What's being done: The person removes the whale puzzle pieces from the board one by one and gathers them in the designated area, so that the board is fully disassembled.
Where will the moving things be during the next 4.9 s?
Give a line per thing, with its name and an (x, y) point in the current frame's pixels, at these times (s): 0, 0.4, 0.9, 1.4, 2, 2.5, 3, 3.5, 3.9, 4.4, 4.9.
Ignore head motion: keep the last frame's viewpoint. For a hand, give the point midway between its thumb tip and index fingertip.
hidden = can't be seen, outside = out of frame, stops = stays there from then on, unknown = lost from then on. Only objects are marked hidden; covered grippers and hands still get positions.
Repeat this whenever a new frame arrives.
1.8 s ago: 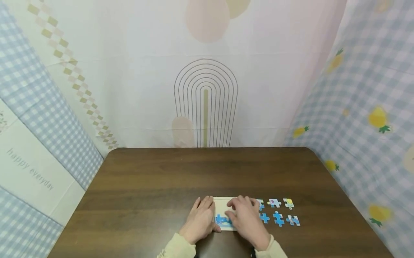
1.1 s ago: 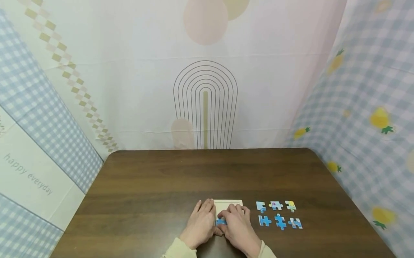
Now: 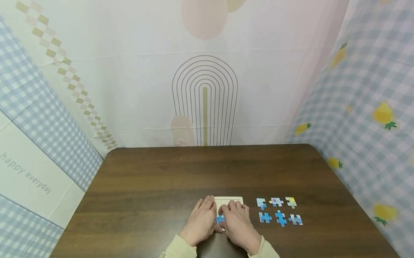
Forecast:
blue corner puzzle piece: (221, 219) (220, 219) (221, 218) (221, 218) (220, 217) (221, 217) (228, 218) (263, 221) (271, 235) stops
right hand: (222, 218) (223, 218) (222, 218) (221, 218) (221, 216) (220, 218) (229, 211) (265, 217) (272, 231) (269, 231) (269, 232)

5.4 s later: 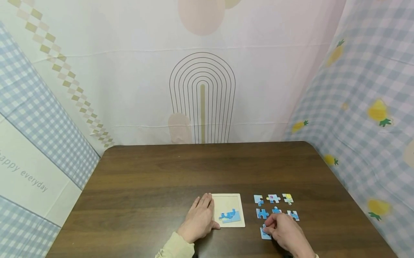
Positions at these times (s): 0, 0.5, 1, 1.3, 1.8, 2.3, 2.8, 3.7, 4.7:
blue edge puzzle piece: (226, 217) (226, 217) (226, 217) (226, 217) (227, 217) (227, 216) (227, 216) (225, 217) (281, 226)
right hand: (266, 228) (266, 228) (254, 215) (235, 213) (228, 216) (228, 217) (228, 217) (228, 217) (284, 224)

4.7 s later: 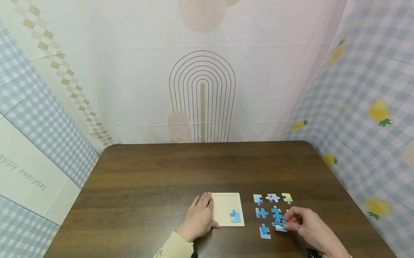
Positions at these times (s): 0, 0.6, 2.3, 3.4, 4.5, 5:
blue edge puzzle piece: (280, 225) (283, 232) stops
right hand: (283, 223) (289, 230) (288, 229) (241, 211) (238, 217) (240, 217)

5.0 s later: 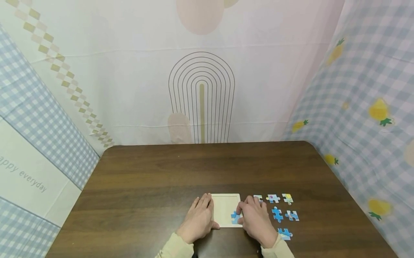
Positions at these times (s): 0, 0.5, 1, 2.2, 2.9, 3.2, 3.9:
light blue corner puzzle piece: (236, 218) (236, 218) (235, 218) (305, 230) (304, 236) stops
right hand: (240, 218) (240, 218) (238, 219) (307, 225) (306, 233) stops

